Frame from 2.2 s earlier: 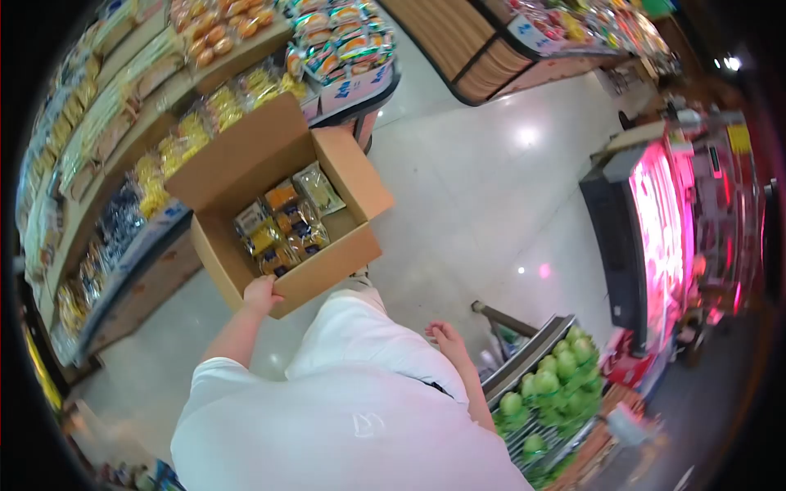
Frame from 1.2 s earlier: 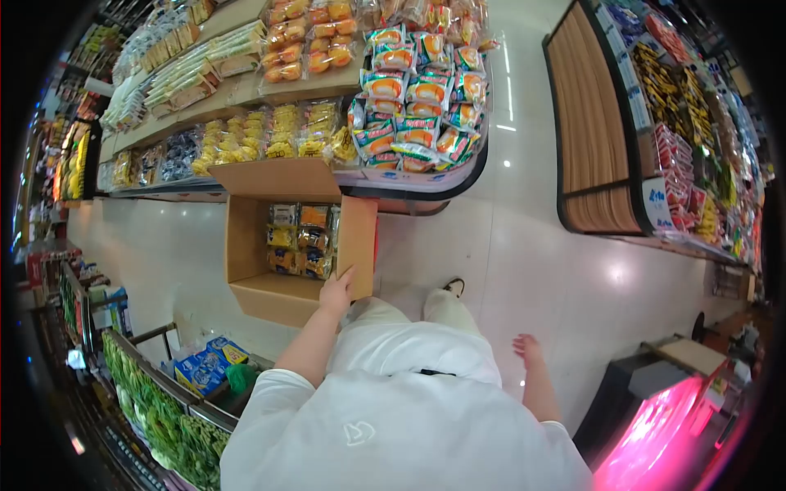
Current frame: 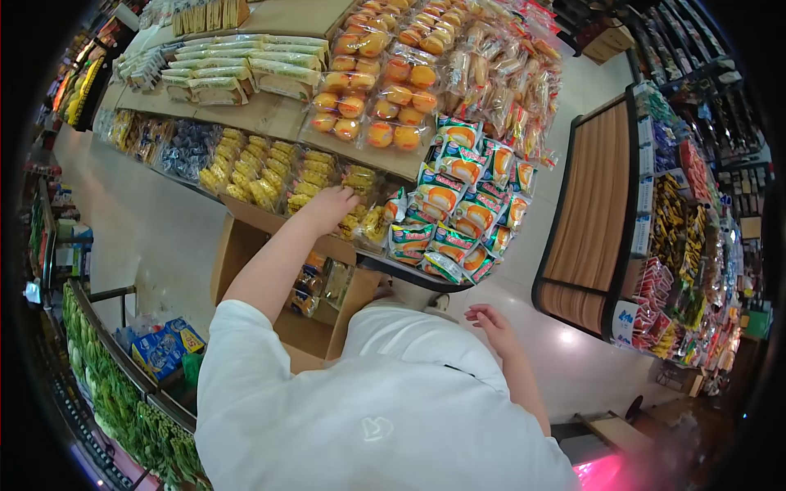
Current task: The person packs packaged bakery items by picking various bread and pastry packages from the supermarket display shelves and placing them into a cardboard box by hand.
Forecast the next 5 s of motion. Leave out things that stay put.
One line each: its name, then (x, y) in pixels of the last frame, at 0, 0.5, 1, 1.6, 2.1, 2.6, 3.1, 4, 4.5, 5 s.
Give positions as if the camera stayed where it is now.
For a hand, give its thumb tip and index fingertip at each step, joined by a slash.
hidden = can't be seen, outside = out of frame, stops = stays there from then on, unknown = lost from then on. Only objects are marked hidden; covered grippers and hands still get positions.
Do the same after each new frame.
yellow waffle pastry packet: (344, 211) (346, 202) (310, 312) (300, 331) (318, 317) (320, 307) (327, 312) (331, 312) (327, 312) (326, 306)
left hand: (337, 230)/(352, 201) (340, 215)/(338, 181) (317, 320)/(287, 302) (303, 340)/(289, 325) (319, 322)/(313, 308) (312, 308)/(309, 304) (320, 311)/(314, 308) (329, 313)/(326, 311) (310, 293)/(302, 295) (331, 308)/(326, 306)
right hand: (479, 315)/(471, 309) (521, 312)/(515, 308) (516, 310)/(508, 310) (476, 321)/(465, 317) (432, 322)/(427, 320) (426, 326)/(423, 325) (440, 330)/(436, 329) (437, 332)/(432, 331) (431, 335)/(426, 334) (440, 336)/(434, 336)

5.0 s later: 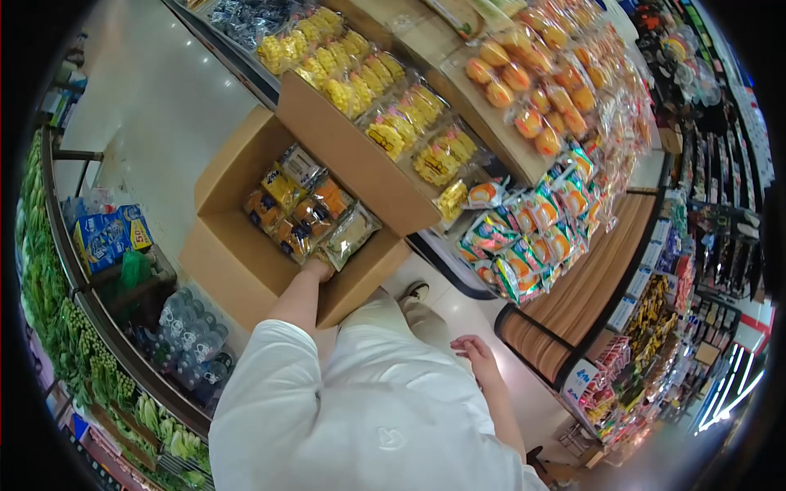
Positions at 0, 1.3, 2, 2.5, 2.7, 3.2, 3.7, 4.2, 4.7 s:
left hand: (329, 263)/(321, 258) (342, 382)/(341, 375) (235, 413)/(233, 408) (183, 354)/(184, 349) (149, 307)/(151, 303) (116, 227)/(119, 225) (91, 154)/(93, 152) (103, 69)/(107, 69) outside
right hand: (467, 344)/(459, 343) (482, 359)/(478, 355) (284, 333)/(304, 318) (287, 322)/(299, 315) (280, 317)/(298, 308) (197, 189)/(224, 195) (213, 174)/(232, 182) (210, 164)/(227, 177) (235, 139)/(251, 148)

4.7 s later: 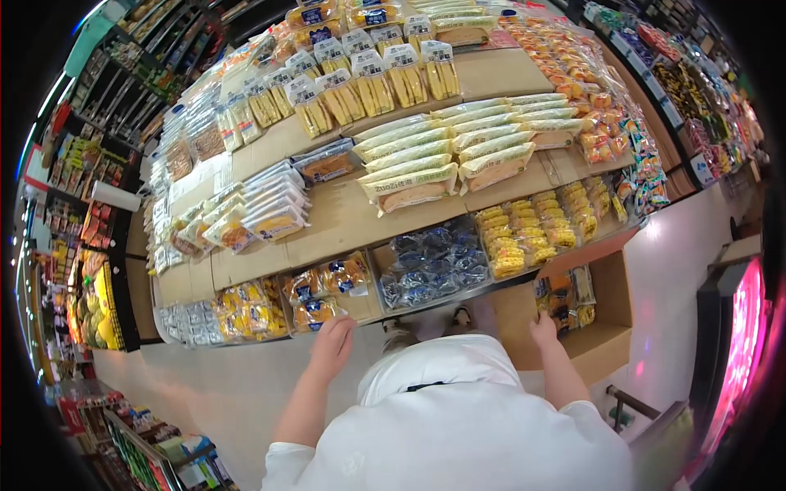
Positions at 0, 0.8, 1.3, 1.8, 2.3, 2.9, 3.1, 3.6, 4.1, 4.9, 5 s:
triangular sandwich pack with white label: (309, 107) (313, 108) (334, 259) (479, 315) (552, 330) (543, 335) hidden hidden hidden hidden hidden
triangular sandwich pack with white label: (340, 97) (340, 97) (340, 97) (340, 97) (340, 97) (340, 97) (340, 97) (340, 97) (356, 102) (558, 309) (553, 317)
left hand: (351, 333)/(353, 324) (302, 112)/(303, 109) (320, 253)/(337, 241) (419, 300)/(429, 303) (478, 289)/(483, 290) (488, 289)/(491, 290) (464, 269)/(467, 269) (332, 102)/(306, 94) (329, 96)/(327, 94) (552, 285)/(555, 290) (547, 285)/(550, 288)
right hand: (530, 320)/(537, 312) (461, 392)/(467, 386) (404, 355)/(417, 329) (463, 355)/(471, 331) (552, 333)/(556, 327) (537, 341)/(537, 343) (543, 331)/(544, 333) (548, 320)/(545, 316) (555, 322)/(553, 317) (569, 320)/(572, 302) (565, 327)/(564, 314)

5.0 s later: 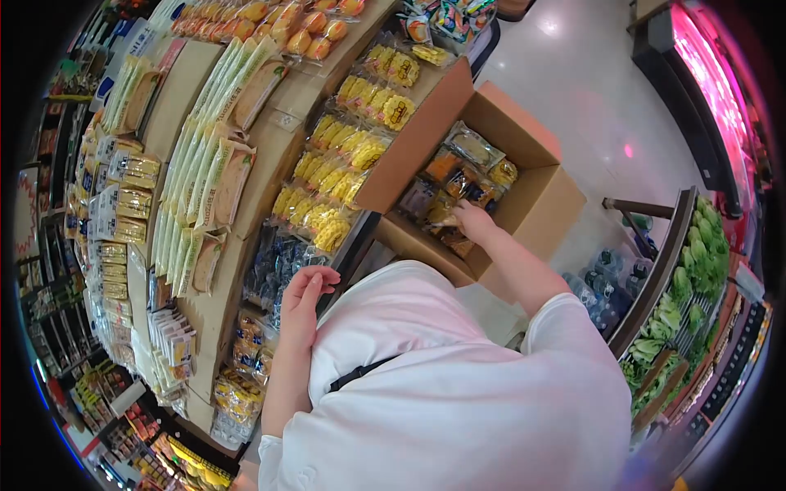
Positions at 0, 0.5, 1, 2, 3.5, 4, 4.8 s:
triangular sandwich pack with white label: (446, 221) (457, 229) (461, 230) hidden (464, 236) stops
triangular sandwich pack with white label: (125, 201) (125, 201) (125, 201) (130, 214) (322, 372) (384, 276) (484, 208)
triangular sandwich pack with white label: (134, 169) (134, 169) (134, 169) (134, 169) (299, 351) (310, 323) (314, 347)
left hand: (319, 276)/(331, 272) (327, 289)/(337, 284) (313, 305)/(321, 298) (109, 219)/(104, 212) (283, 339)/(285, 333) (293, 292)/(297, 289) (303, 331)/(296, 308)
right hand: (462, 228)/(452, 214) (467, 242)/(460, 230) (449, 249)/(444, 241) (415, 350)/(413, 342) (325, 397)/(311, 352) (386, 285)/(386, 270) (477, 210)/(496, 194)

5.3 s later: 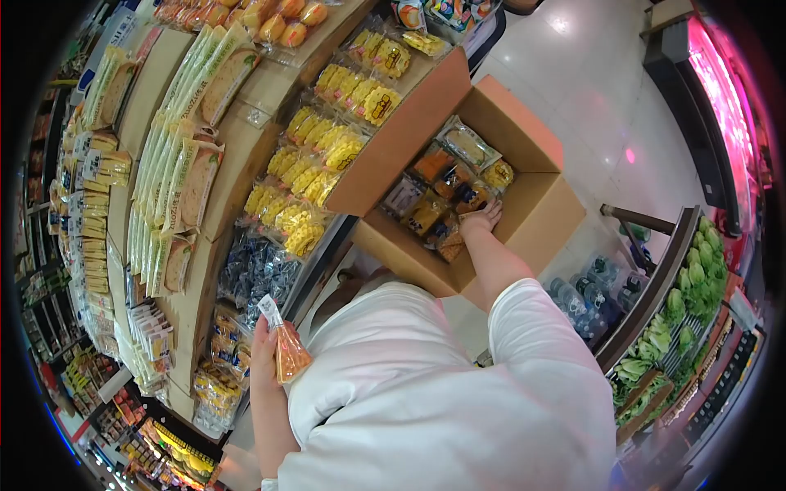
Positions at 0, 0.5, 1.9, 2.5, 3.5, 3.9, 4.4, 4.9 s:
triangular sandwich pack with white label: (285, 342) (296, 318) (474, 208) (479, 202) hidden hidden hidden hidden
left hand: (277, 330)/(274, 305) (274, 302)/(272, 291) (326, 308)/(331, 301) (320, 334)/(319, 326) (277, 367)/(276, 355) (276, 368)/(275, 355) (281, 352)/(273, 338) (315, 349)/(302, 336)
right hand: (470, 220)/(483, 211) (389, 286)/(379, 268) (477, 211)/(473, 203) (468, 219)/(473, 201) (366, 326)/(362, 309) (399, 348)/(405, 337) (404, 319)/(404, 311) (439, 301)/(443, 282)

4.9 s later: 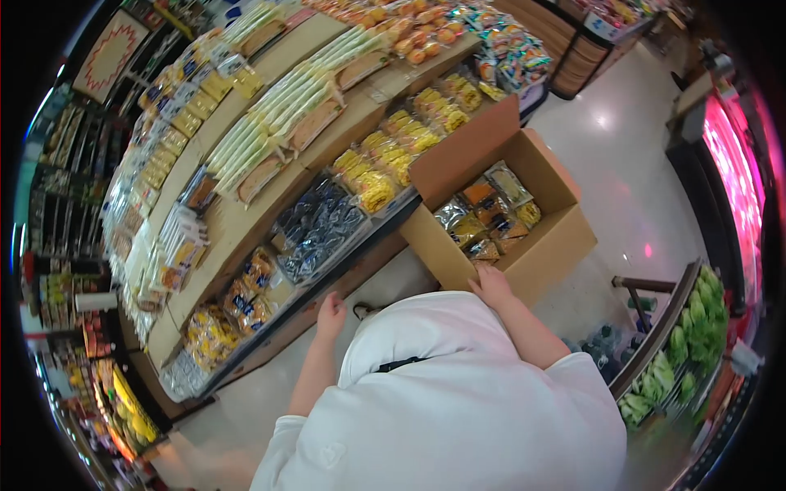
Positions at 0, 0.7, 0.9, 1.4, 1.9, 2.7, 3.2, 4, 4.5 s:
clear bun package with blue label: (252, 312) (252, 312) (252, 312) (251, 317) (238, 308) (464, 213) (461, 228) (457, 227) (464, 239)
left hand: (343, 307)/(335, 293) (332, 319)/(332, 312) (286, 310)/(284, 303) (248, 324)/(243, 306) (236, 327)/(229, 299) (336, 241)/(341, 218) (359, 251)/(359, 234) (345, 270)/(345, 258) unknown
right hand: (472, 281)/(477, 267) (461, 275)/(473, 263) (455, 272)/(465, 255) (372, 291)/(369, 274) (305, 291)/(306, 279) (478, 215)/(482, 213) (471, 235)/(478, 227) (455, 231)/(456, 221) (469, 244)/(471, 235)

